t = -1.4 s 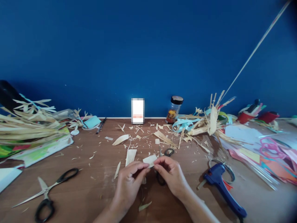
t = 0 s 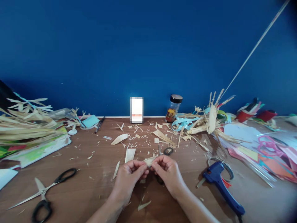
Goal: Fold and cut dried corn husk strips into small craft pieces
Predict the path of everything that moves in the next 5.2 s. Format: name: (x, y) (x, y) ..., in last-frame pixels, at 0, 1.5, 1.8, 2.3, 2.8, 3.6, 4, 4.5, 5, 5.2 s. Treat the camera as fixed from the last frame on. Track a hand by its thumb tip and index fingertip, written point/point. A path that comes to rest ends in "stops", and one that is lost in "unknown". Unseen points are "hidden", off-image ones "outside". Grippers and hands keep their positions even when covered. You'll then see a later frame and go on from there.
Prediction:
left hand: (147, 165)/(146, 166) (147, 165)/(143, 157) (147, 165)/(144, 158) (147, 165)/(144, 159) (147, 164)/(144, 160) stops
right hand: (152, 163)/(155, 166) (154, 161)/(157, 164) (154, 161)/(157, 164) (157, 157)/(155, 160) (153, 162)/(154, 161) (153, 163)/(155, 161) (154, 162)/(156, 160) (152, 166)/(153, 163) (155, 163)/(156, 159) (154, 163)/(155, 160)

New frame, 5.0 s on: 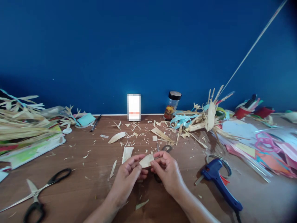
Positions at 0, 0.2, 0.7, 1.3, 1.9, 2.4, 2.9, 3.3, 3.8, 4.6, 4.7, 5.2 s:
small pale corn husk piece: (147, 161) (146, 161) (145, 163) (142, 164) (143, 166) (148, 162) (144, 161) (142, 162) (138, 156) (139, 160) stops
black-handled scissors: (160, 151) (160, 151) (160, 151) (160, 151) (160, 151) (160, 151) (160, 151) (160, 151) (158, 163) (166, 162) (162, 164) (147, 163)
left hand: (144, 164)/(144, 156) (146, 165)/(144, 157) (146, 167)/(144, 157) (147, 169)/(145, 157) (146, 168)/(146, 159) (142, 164)/(140, 156) (143, 163)/(144, 163) (139, 160)/(140, 162) (138, 159)/(136, 158) (137, 158)/(138, 159) (138, 159)/(139, 159) (141, 161)/(142, 164)
right hand: (152, 161)/(154, 158) (151, 162)/(153, 158) (151, 165)/(151, 157) (152, 167)/(151, 160) (150, 168)/(150, 156) (154, 165)/(155, 155) (148, 165)/(151, 159) (146, 171)/(146, 166) (162, 165)/(163, 165) (169, 163)/(165, 163) (166, 166)/(162, 168) (150, 162)/(149, 160)

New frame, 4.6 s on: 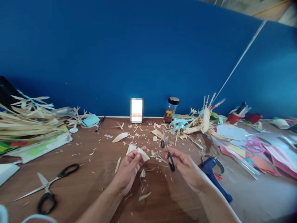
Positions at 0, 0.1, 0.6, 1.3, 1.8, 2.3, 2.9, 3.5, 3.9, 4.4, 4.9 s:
small pale corn husk piece: (143, 155) (143, 155) (142, 156) (137, 150) (134, 146) (133, 145) (137, 148) stops
black-handled scissors: (167, 153) (164, 154) (152, 153) (155, 151) (151, 156) (144, 164) stops
left hand: (141, 153)/(142, 154) (142, 153)/(143, 154) (145, 156)/(145, 159) (137, 151)/(136, 151) (135, 150)/(132, 146) (132, 149)/(130, 145) (136, 152)/(134, 147) stops
right hand: (170, 157)/(165, 157) (167, 159)/(163, 161) (153, 155)/(152, 155) (154, 157)/(152, 149) (149, 166)/(147, 156) (144, 176)/(141, 170) (144, 175)/(141, 171) stops

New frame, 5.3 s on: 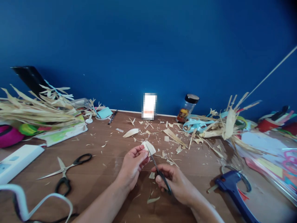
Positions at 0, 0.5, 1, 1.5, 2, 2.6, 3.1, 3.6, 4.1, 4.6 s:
small pale corn husk piece: (149, 148) (149, 148) (148, 146) (151, 150) (151, 151) (152, 151) (152, 151) (152, 151) (156, 154) (160, 159)
black-handled scissors: (158, 171) (158, 171) (171, 155) (172, 154) (176, 153) (178, 152) (179, 150) (181, 148) (178, 153) (178, 153)
left hand: (149, 151)/(145, 147) (149, 152)/(146, 147) (147, 150)/(145, 147) (151, 153)/(148, 151) (151, 153)/(149, 152) (152, 154)/(149, 152) (152, 154)/(150, 152) (152, 154)/(150, 152) (155, 156)/(152, 154) (159, 162)/(157, 159)
right hand: (155, 177)/(151, 172) (154, 177)/(152, 173) (171, 164)/(175, 162) (176, 163)/(175, 156) (179, 161)/(180, 156) (181, 159)/(182, 157) (182, 159)/(181, 154) (184, 156)/(183, 149) (172, 156)/(168, 152) (165, 161)/(165, 168)

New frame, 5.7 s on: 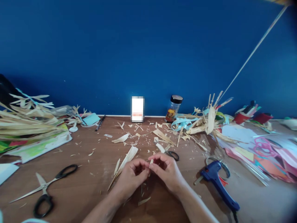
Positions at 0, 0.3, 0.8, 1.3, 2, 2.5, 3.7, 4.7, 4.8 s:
small pale corn husk piece: (151, 164) (150, 164) (148, 160) (148, 164) (151, 163) (148, 172) (147, 159) (138, 156) (138, 154)
left hand: (150, 169)/(149, 170) (151, 170)/(150, 170) (143, 158)/(145, 158) (147, 165)/(146, 157) (145, 164)/(148, 156) (151, 173)/(153, 174) (146, 164)/(148, 155) (142, 158)/(140, 156) (140, 157)/(139, 155)
right hand: (150, 164)/(149, 160) (151, 164)/(151, 165) (156, 157)/(156, 163) (151, 165)/(149, 165) (156, 161)/(153, 164) (153, 174)/(153, 178) (151, 165)/(153, 170) (173, 161)/(171, 159) (172, 160)/(169, 158)

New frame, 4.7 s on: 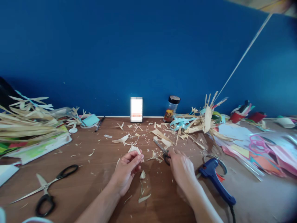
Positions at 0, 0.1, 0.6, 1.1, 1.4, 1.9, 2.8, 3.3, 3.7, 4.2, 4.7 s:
small pale corn husk piece: (138, 154) (138, 152) (132, 149) (131, 148) (131, 149) (131, 149) (132, 149) stops
black-handled scissors: (165, 152) (164, 153) (152, 156) (151, 161) (149, 165) (148, 168) stops
left hand: (142, 156)/(140, 154) (140, 155)/(139, 154) (132, 151)/(132, 151) (131, 151)/(131, 151) (131, 150)/(131, 151) (131, 150)/(131, 150) (131, 150)/(131, 151) (131, 150)/(131, 151) (133, 150)/(133, 152) (133, 151)/(131, 152) (135, 151)/(134, 154)
right hand: (172, 159)/(170, 158) (171, 159)/(168, 156) (154, 165)/(151, 153) (149, 171)/(146, 161) (157, 171)/(146, 173) (158, 173)/(145, 179) stops

